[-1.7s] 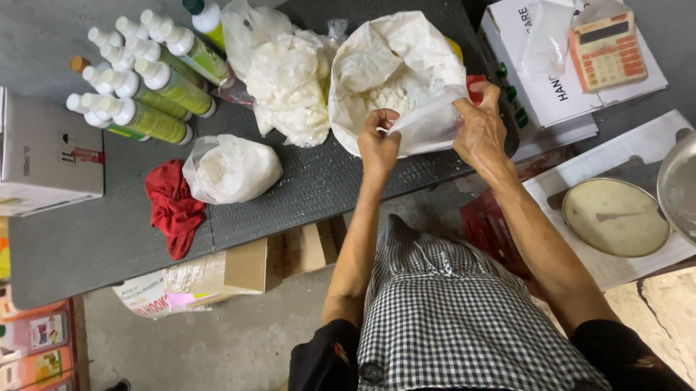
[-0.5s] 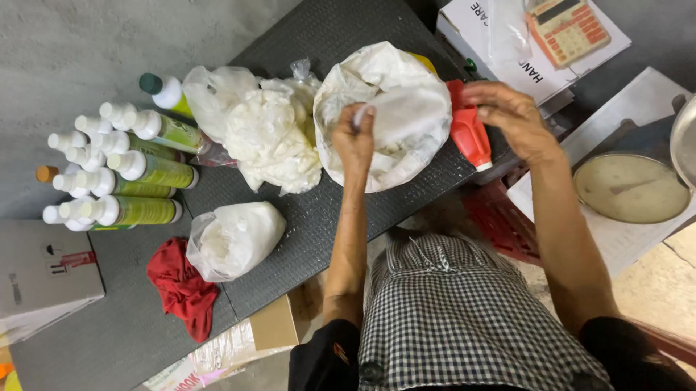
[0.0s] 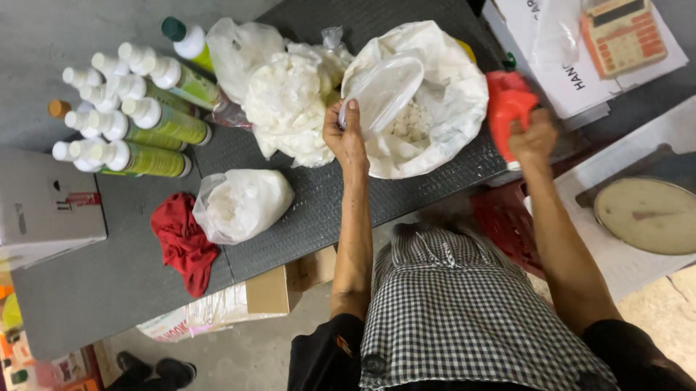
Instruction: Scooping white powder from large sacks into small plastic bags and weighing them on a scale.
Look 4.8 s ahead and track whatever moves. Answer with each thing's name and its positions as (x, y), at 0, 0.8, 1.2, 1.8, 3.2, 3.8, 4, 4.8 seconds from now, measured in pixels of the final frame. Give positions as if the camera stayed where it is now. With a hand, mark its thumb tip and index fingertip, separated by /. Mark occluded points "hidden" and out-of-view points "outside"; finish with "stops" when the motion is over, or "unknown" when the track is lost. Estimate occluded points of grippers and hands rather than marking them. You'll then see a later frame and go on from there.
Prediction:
small clear plastic bag: (383, 92) (379, 115) (375, 116) (372, 118) (565, 123) outside outside outside
red plastic scoop: (509, 111) (435, 107) (419, 110) (378, 118) (685, 184) outside outside outside
left hand: (351, 102)/(351, 103) (362, 126)/(337, 118) (350, 122)/(345, 122) (346, 123)/(341, 121) (498, 103)/(517, 61) outside outside outside
right hand: (517, 120)/(531, 119) (442, 114)/(443, 116) (448, 115)/(438, 114) (391, 125)/(400, 103) (623, 210)/(641, 217) outside outside outside

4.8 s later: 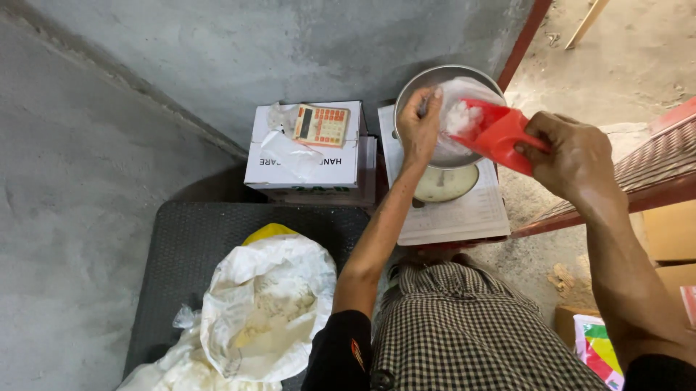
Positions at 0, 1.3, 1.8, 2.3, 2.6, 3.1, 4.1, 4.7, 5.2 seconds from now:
small clear plastic bag: (462, 109) (446, 111) (446, 120) (445, 120) (436, 129) (418, 155) stops
red plastic scoop: (495, 133) (463, 111) (475, 111) (481, 108) (489, 120) (441, 149) (256, 314) (258, 330) (257, 328)
white and yellow powder sack: (269, 304) (269, 304) (269, 304) (269, 304) (269, 304) (269, 304) (250, 306) (239, 313) (234, 318)
left hand: (437, 92)/(434, 91) (424, 88)/(423, 84) (424, 94)/(424, 89) (422, 95)/(420, 86) (410, 108)/(406, 99) (362, 180)/(357, 171) (244, 377)/outside (225, 356)/(200, 356) (220, 362)/(197, 364)
right hand: (521, 146)/(535, 141) (485, 102)/(475, 104) (493, 108)/(496, 110) (501, 118)/(504, 107) (517, 134)/(527, 131) (477, 158)/(486, 148) (256, 313)/(256, 316) (264, 324)/(253, 320) (269, 324)/(261, 317)

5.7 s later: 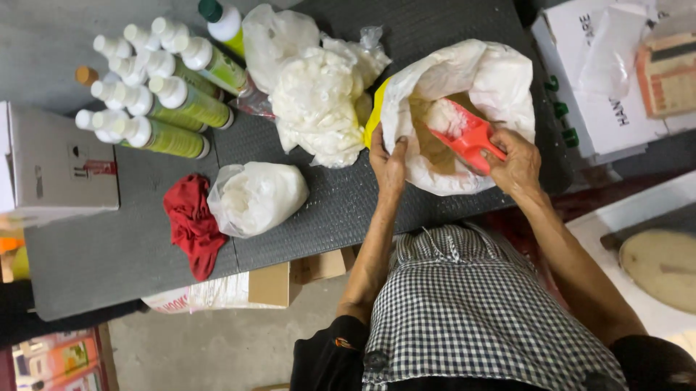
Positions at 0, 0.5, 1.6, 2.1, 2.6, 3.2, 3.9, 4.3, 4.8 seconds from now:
red plastic scoop: (465, 135) (455, 131) (473, 133) (493, 142) (517, 143) outside outside outside outside
white and yellow powder sack: (455, 117) (461, 122) (476, 128) (504, 132) (492, 141) stops
left hand: (403, 140)/(386, 121) (416, 153)/(400, 131) (413, 149)/(404, 125) (444, 148)/(434, 126) (459, 136)/(431, 100) (586, 168)/(600, 139) outside outside outside
right hand: (484, 152)/(492, 140) (458, 142)/(466, 127) (488, 153)/(498, 146) (504, 167)/(514, 166) (533, 175)/(548, 174) outside outside outside outside

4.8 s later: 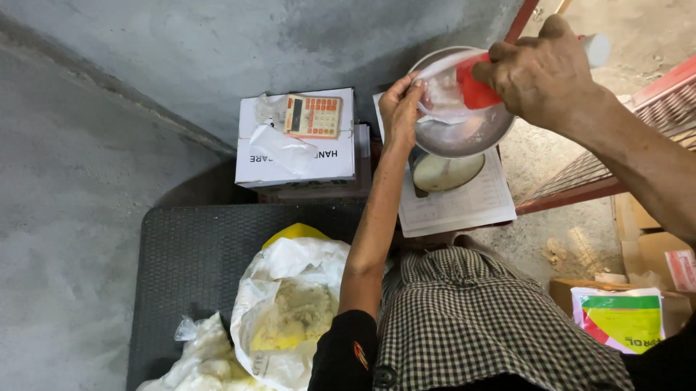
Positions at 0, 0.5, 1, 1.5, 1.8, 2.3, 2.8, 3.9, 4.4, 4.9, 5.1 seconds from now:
small clear plastic bag: (446, 98) (443, 107) (438, 115) (441, 112) (441, 126) hidden hidden hidden hidden hidden hidden
red plastic scoop: (476, 83) (463, 100) (470, 106) (488, 104) (503, 108) (383, 162) (291, 294) (257, 309) (260, 313) (285, 294) (278, 304)
white and yellow powder sack: (289, 308) (289, 308) (289, 308) (289, 308) (289, 308) (289, 308) (249, 310) (245, 302) (248, 301) (251, 297) (247, 301)
left hand: (421, 83)/(423, 73) (417, 84)/(419, 73) (415, 93)/(415, 83) (416, 97)/(411, 83) (406, 119)/(399, 106) (354, 215)/(346, 202) (214, 332)/(197, 329) (224, 352)/(189, 336) (229, 350)/(196, 335) (229, 338)/(197, 320) (233, 339)/(199, 319)
right hand: (499, 78)/(491, 82) (494, 94)/(475, 89) (507, 96)/(491, 88) (524, 96)/(516, 90) (553, 117)/(561, 114) (407, 171)/(414, 155) (307, 289)/(302, 276) (274, 307)/(263, 301) (271, 311)/(267, 301) (300, 304)/(291, 285) (294, 308)/(286, 295)

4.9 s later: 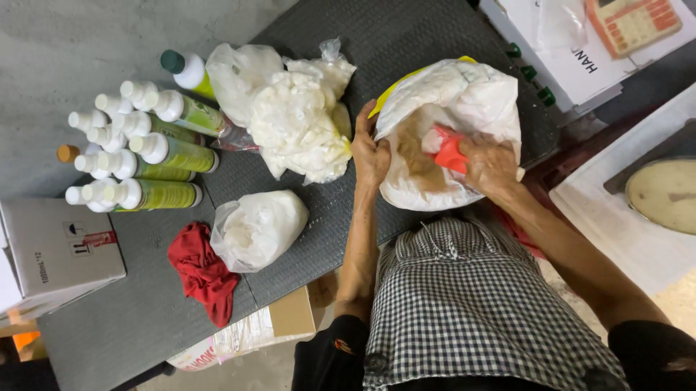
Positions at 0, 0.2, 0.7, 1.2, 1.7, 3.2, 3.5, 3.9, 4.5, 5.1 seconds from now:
red plastic scoop: (450, 150) (424, 147) (433, 136) (558, 162) outside outside outside (611, 167) (534, 140) (554, 186)
white and yellow powder sack: (448, 134) (440, 135) (442, 130) (642, 230) stops
left hand: (382, 143)/(373, 101) (385, 147)/(378, 104) (381, 127)/(370, 89) (413, 135)/(405, 95) (671, 154)/(689, 116) outside (666, 89)/(661, 85) (482, 130)/(478, 128) (480, 132)/(472, 114) (503, 150)/(491, 130)
right hand: (453, 170)/(464, 148) (435, 163)/(440, 147) (451, 153)/(459, 144) (550, 194)/(568, 190) outside outside outside (574, 169)/(589, 157) (505, 144)/(491, 124) (551, 142)/(547, 129)

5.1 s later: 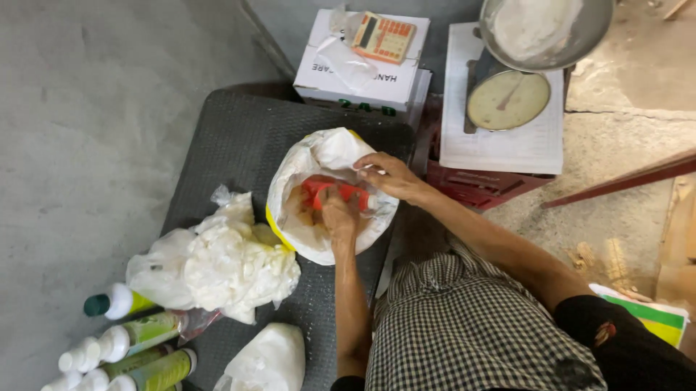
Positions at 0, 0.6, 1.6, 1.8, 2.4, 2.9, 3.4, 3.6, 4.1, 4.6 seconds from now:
small clear plastic bag: (535, 24) (535, 24) outside outside outside outside outside outside outside (572, 16)
left hand: (355, 193)/(338, 187) (448, 100)/(425, 72) outside outside outside outside outside outside outside outside
right hand: (363, 170)/(358, 164) (542, 27)/outside outside outside (521, 49)/outside (519, 4)/outside outside outside (617, 15)/(611, 7) outside

